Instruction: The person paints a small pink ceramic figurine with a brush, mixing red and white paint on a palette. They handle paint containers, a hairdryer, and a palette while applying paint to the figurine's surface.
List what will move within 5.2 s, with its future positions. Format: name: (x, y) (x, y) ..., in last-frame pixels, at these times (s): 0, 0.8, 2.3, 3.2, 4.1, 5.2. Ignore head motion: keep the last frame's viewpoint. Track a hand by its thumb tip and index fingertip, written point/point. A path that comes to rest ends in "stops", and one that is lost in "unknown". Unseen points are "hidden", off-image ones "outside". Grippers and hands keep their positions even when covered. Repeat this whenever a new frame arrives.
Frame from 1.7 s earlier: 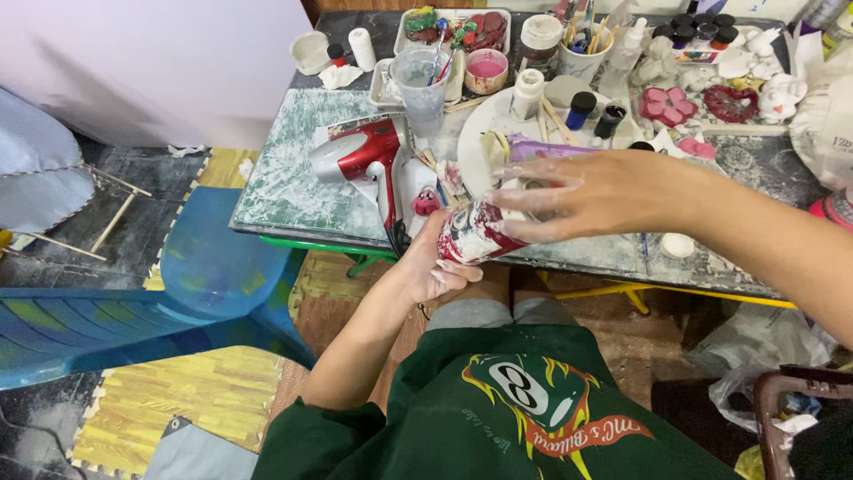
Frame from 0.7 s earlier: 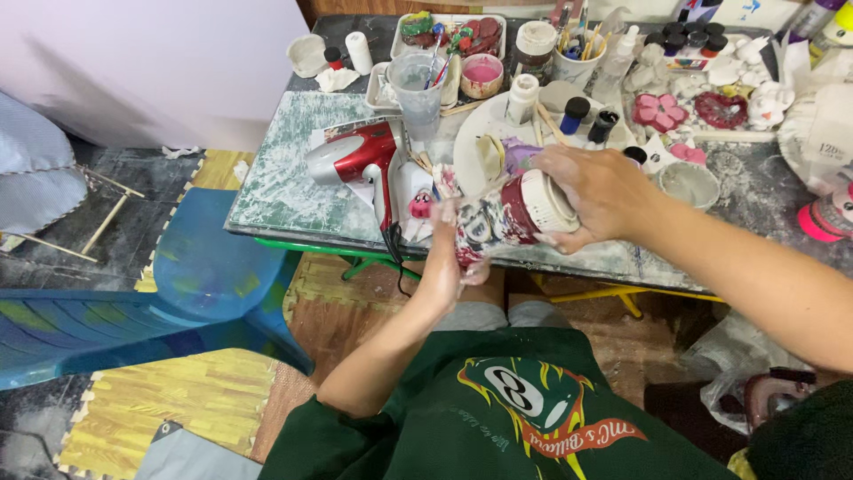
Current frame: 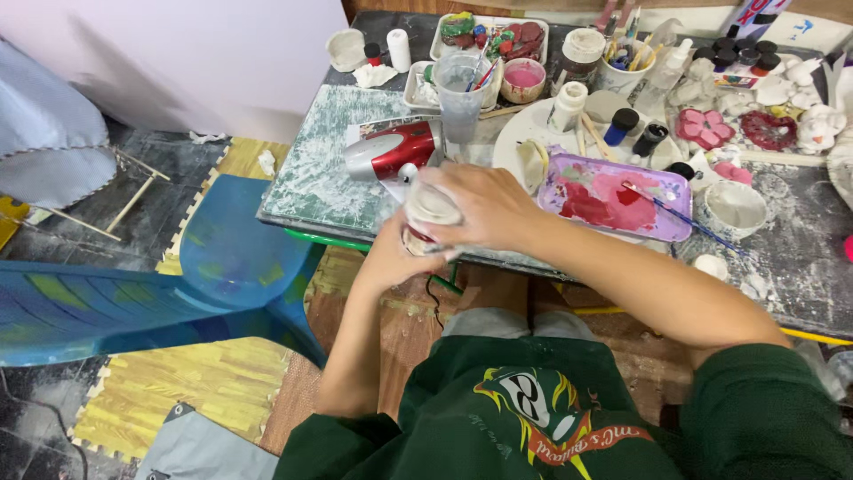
red-labelled jar with white lid: (429, 219) (356, 180) stops
small white paint bottle: (568, 105) (568, 105) (557, 125) (542, 163) (539, 172) (519, 177)
long blue paintbrush: (680, 216) (680, 216) (766, 227) (704, 220) (670, 222) (506, 40)
left hand: (445, 252)/(430, 199) (422, 183)/(391, 166) (552, 150)/(549, 104) (548, 183)/(533, 146) (548, 192)/(532, 156) (534, 201)/(513, 166)
right hand: (434, 231)/(427, 168) (762, 172)/(787, 138) (848, 240)/(829, 245) (727, 220)/(732, 216) (695, 223)/(695, 213) (520, 28)/(522, 25)

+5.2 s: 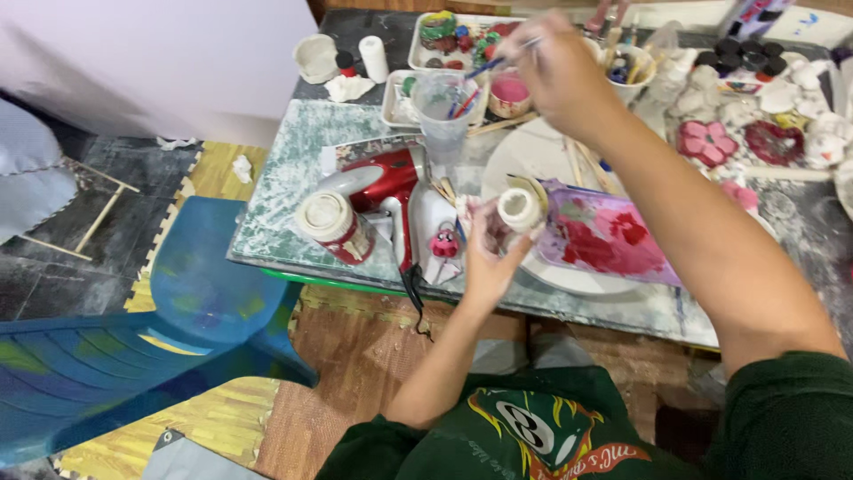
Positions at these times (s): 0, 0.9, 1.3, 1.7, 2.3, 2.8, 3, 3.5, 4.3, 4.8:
small white paint bottle: (513, 213) (517, 210) (480, 202) (419, 185) (433, 125) (428, 119) (429, 122) (426, 118) (429, 119) (431, 124)
long blue paintbrush: (496, 63) (450, 87) (445, 96) (440, 104) (453, 71) (458, 81) (458, 61) (461, 82) (467, 66) (462, 94)
left hand: (530, 237)/(507, 199) (531, 232)/(509, 195) (500, 222)/(475, 191) (440, 199)/(416, 179) (446, 141)/(418, 118) stops
right hand: (512, 54)/(514, 50) (442, 87)/(447, 86) (447, 98)/(448, 94) (440, 93)/(453, 90) (442, 63)/(468, 56) (449, 91)/(466, 83) (453, 46)/(473, 43) (460, 81)/(467, 79) (478, 56)/(476, 48) (464, 79)/(469, 72)

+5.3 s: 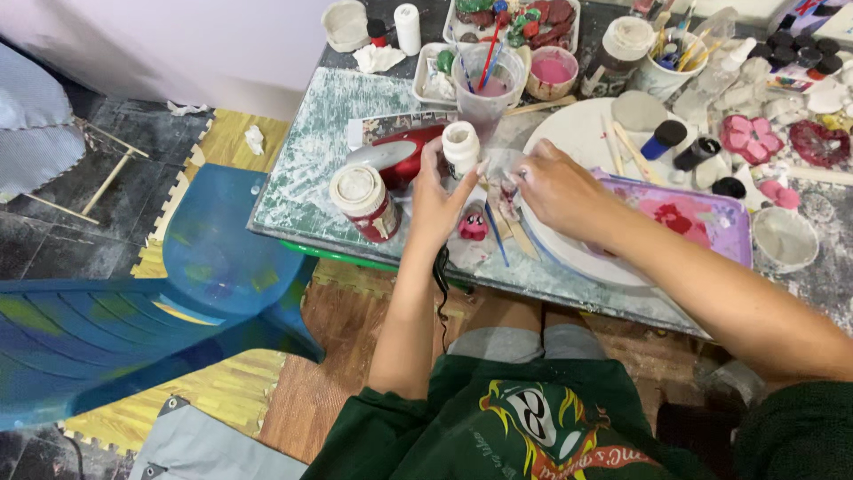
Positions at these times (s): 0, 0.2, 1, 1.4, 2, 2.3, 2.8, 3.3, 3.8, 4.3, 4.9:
small white paint bottle: (460, 148) (455, 152) (473, 204) (537, 236) (596, 262) (606, 269) (608, 271) (595, 260) (578, 253) (576, 261) (575, 259)
long blue paintbrush: (518, 179) (513, 176) (586, 180) (778, 274) (779, 375) (720, 356) (704, 337) (776, 305) (774, 274) (787, 298) (776, 301)
left hand: (478, 170)/(450, 137) (477, 174)/(448, 143) (492, 215)/(461, 185) (552, 246)/(530, 213) (597, 273)/(596, 237) (604, 281)/(608, 247) (604, 283)/(608, 248) (597, 273)/(590, 237) (596, 269)/(570, 231) stops
right hand: (520, 183)/(519, 171) (511, 182)/(513, 172) (625, 176)/(611, 177) (836, 294)/(828, 305) (850, 401)/outside (720, 347)/(754, 368) (704, 327)/(730, 342) outside/(850, 328) (820, 283)/(815, 294) (810, 302)/(811, 309) (797, 314)/(805, 318)

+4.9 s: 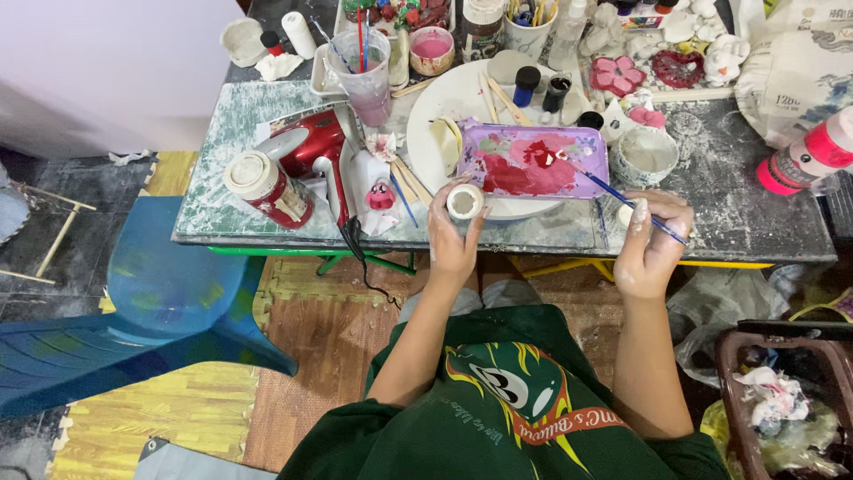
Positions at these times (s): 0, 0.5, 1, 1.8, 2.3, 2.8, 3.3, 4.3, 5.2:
long blue paintbrush: (622, 199) (618, 200) (611, 199) (632, 191) (630, 195) (624, 186) (634, 185) (605, 185) (607, 202)
right hand: (640, 206)/(646, 208) (640, 207)/(648, 210) (632, 204)/(637, 205) (662, 191)/(671, 193) (649, 198)/(654, 205) (643, 186)/(649, 192) (653, 187)/(655, 196) (623, 191)/(622, 185) (616, 201)/(617, 201)

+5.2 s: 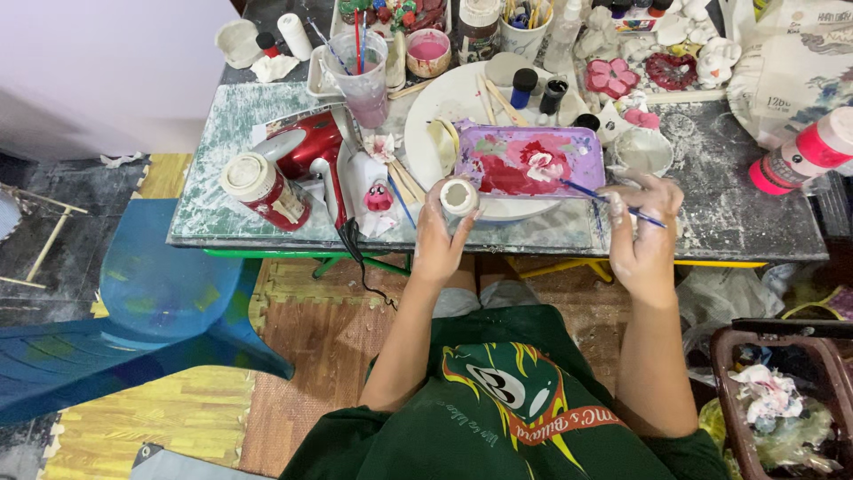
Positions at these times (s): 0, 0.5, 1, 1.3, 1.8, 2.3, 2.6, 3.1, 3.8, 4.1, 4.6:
long blue paintbrush: (604, 199) (598, 191) (598, 186) (609, 185) (618, 180) (623, 169) (604, 168) (610, 179) (615, 174) (603, 178) (598, 178)
right hand: (612, 198)/(614, 197) (612, 197)/(606, 195) (614, 185)/(617, 193) (625, 176)/(626, 189) (643, 169)/(645, 181) (646, 163)/(645, 173) (620, 164)/(617, 165) (628, 176)/(620, 177) (632, 170)/(628, 171) (619, 183)/(615, 180) (613, 179)/(611, 180)

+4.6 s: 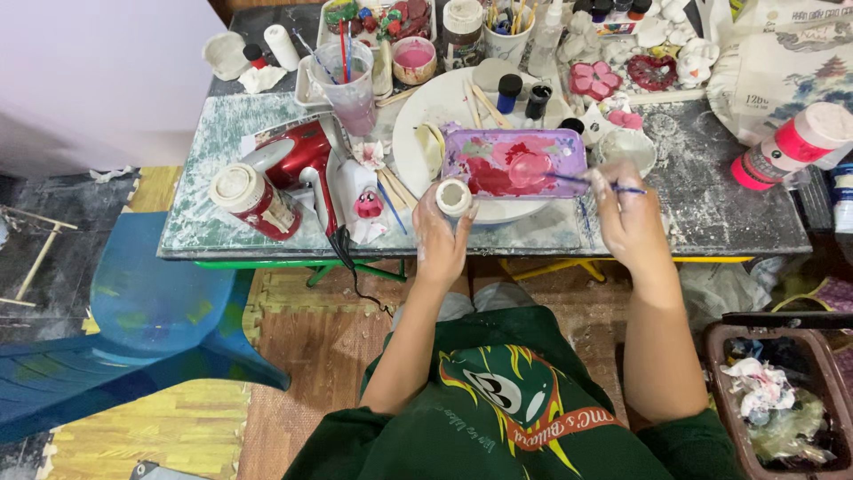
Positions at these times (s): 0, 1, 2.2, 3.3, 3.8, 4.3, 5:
long blue paintbrush: (584, 181) (595, 189) (577, 183) (599, 185) (577, 187) (603, 170) (596, 200)
right hand: (598, 183)/(597, 184) (618, 188)/(615, 192) (595, 175)/(590, 178) (613, 185)/(610, 187) (597, 190)/(594, 190) (631, 157)/(630, 165) (609, 206)/(607, 203)

